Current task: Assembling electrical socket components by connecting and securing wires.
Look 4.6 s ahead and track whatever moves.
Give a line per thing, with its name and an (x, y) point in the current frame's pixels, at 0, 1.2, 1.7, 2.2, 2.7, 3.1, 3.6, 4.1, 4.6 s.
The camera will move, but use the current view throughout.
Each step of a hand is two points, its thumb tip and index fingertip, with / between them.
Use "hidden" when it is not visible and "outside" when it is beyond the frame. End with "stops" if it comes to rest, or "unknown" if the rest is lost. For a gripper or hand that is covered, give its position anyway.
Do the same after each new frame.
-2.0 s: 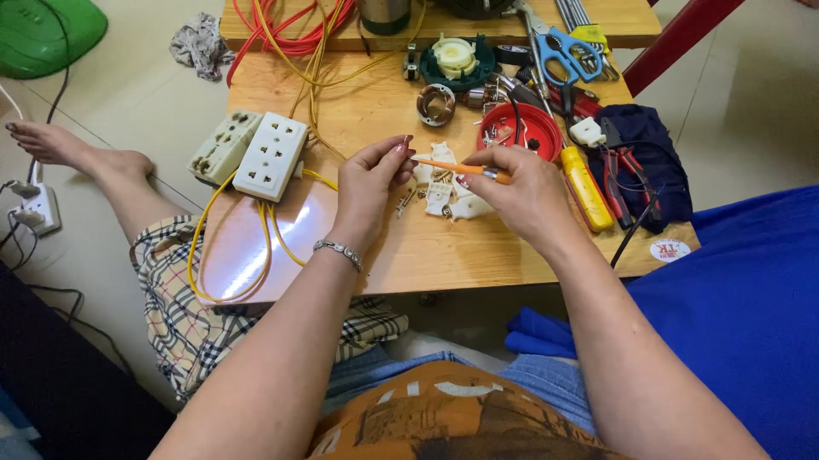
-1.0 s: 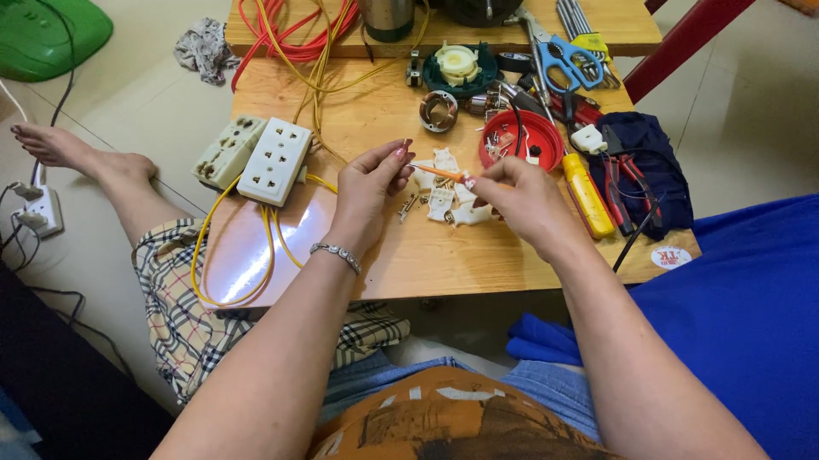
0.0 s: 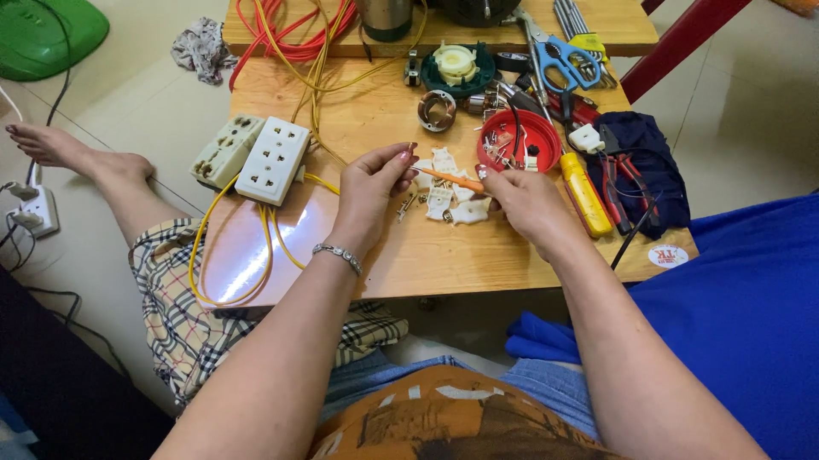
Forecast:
orange tester screwdriver: (466, 183) (461, 181) (460, 179) (463, 177) (467, 166) (467, 167) (467, 170) stops
right hand: (483, 174)/(487, 201) (469, 197)/(481, 186) (473, 180)/(472, 182) (478, 179)/(476, 175) (484, 175)/(486, 166) (482, 175)/(485, 165) (483, 177)/(486, 167) (485, 180)/(488, 168) (482, 186)/(486, 164)

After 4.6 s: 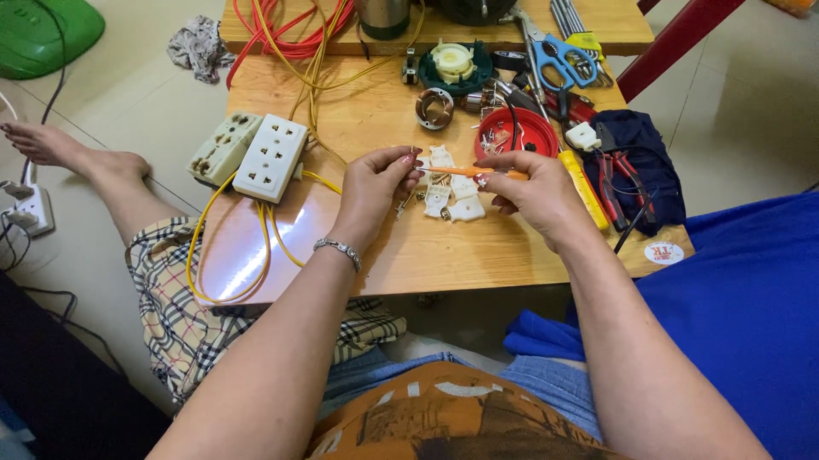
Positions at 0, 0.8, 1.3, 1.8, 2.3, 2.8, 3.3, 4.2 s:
left hand: (410, 159)/(412, 150) (412, 159)/(412, 149) (412, 158)/(412, 149) (411, 161)/(413, 152) (414, 162)/(414, 154) (414, 162)/(414, 154) (415, 159)/(416, 153) (398, 143)/(399, 144)
right hand: (480, 184)/(483, 162) (490, 179)/(485, 180) (491, 177)/(482, 180) (486, 184)/(481, 168) (480, 197)/(481, 173) (488, 187)/(480, 175) (482, 188)/(474, 168) (488, 184)/(489, 172)

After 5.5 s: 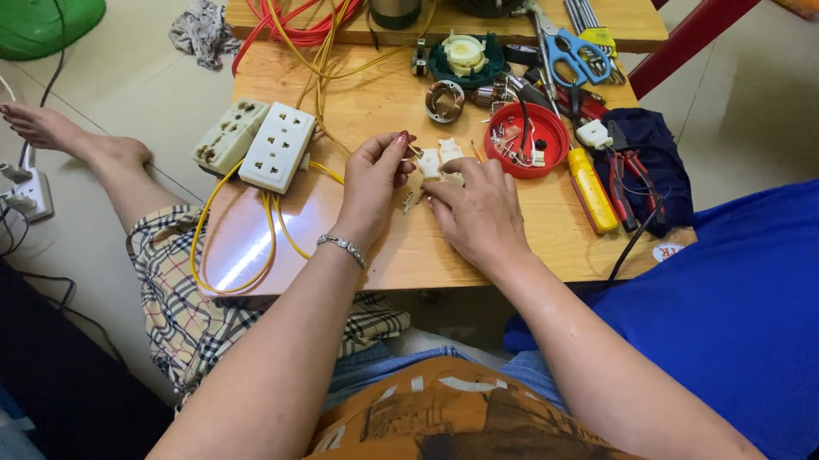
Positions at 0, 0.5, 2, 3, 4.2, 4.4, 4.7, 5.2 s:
yellow two-core wire: (326, 133) (326, 133) (318, 118) (412, 170) (426, 201) (422, 206) stops
left hand: (403, 136)/(410, 140) (407, 140)/(412, 141) (368, 170)/(371, 158) (397, 184)/(395, 176) (414, 217)/(412, 207) (402, 168)/(405, 170) (419, 153)/(415, 152) (420, 162)/(416, 156)
right hand: (433, 201)/(427, 192) (439, 198)/(433, 185) (444, 181)/(441, 171) (461, 153)/(453, 155) (442, 165)/(438, 170) (435, 169)/(437, 173) (425, 180)/(425, 180) (423, 185)/(420, 181)

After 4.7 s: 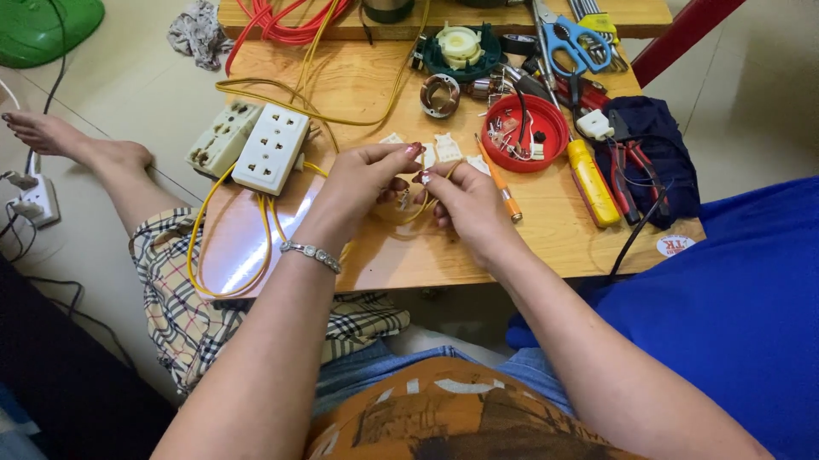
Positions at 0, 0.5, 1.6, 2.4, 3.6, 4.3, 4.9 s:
left hand: (417, 151)/(415, 151) (419, 161)/(415, 154) (367, 141)/(373, 130) (398, 178)/(394, 176) (390, 132)/(396, 128) (401, 139)/(404, 136) (408, 142)/(410, 136)

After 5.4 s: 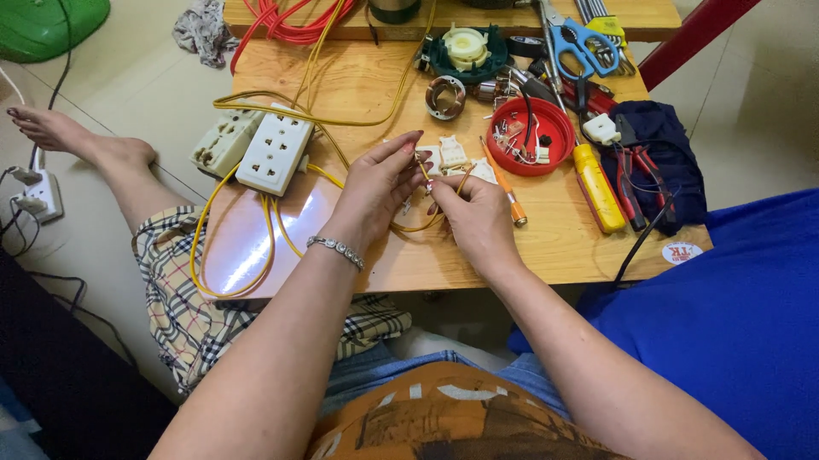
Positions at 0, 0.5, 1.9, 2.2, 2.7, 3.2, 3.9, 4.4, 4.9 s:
left hand: (412, 145)/(414, 133) (416, 146)/(416, 135) (431, 158)/(424, 144) (437, 155)/(430, 142) (422, 138)/(427, 144) (428, 145)/(425, 151) (429, 143)/(436, 147) (429, 145)/(431, 152) (435, 145)/(434, 161)
right hand: (434, 190)/(428, 187) (434, 190)/(430, 186) (460, 170)/(466, 175) (436, 189)/(435, 182) (440, 186)/(433, 184) (440, 184)/(434, 184) (445, 187)/(435, 182) (440, 184)/(436, 183) (439, 185)/(442, 187)

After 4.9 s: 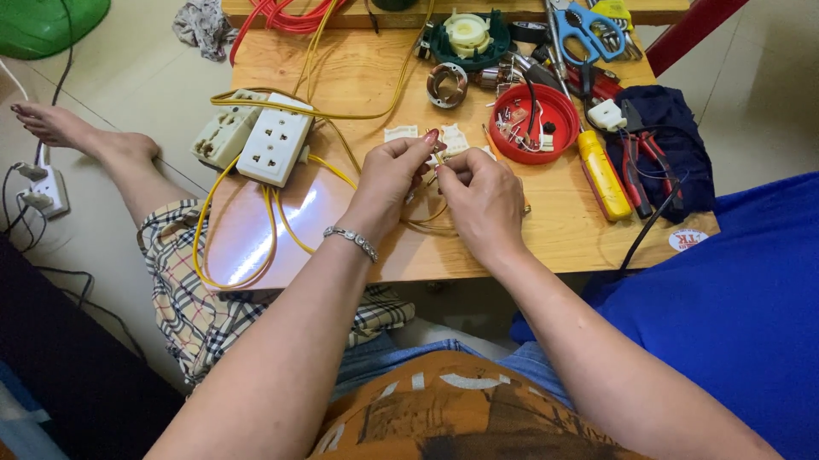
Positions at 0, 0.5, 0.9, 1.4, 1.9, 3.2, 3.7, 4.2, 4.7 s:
small metal plug pin: (434, 146) (431, 146) (434, 147) (434, 138) (435, 142) (434, 141) (429, 161) (433, 153) (436, 145)
left hand: (437, 135)/(436, 151) (433, 137)/(432, 149) (435, 142)/(437, 147) (430, 141)/(435, 149) (434, 134)/(433, 142) (437, 135)/(439, 137) (430, 157)/(424, 155) (419, 147)/(418, 146) (434, 144)/(434, 138)
right hand: (441, 175)/(444, 177) (441, 166)/(447, 167) (443, 170)/(445, 172) (447, 168)/(448, 172) (445, 168)/(444, 173) (439, 163)/(436, 164) (441, 169)/(446, 168) (444, 167)/(444, 166) (445, 165)/(440, 161)

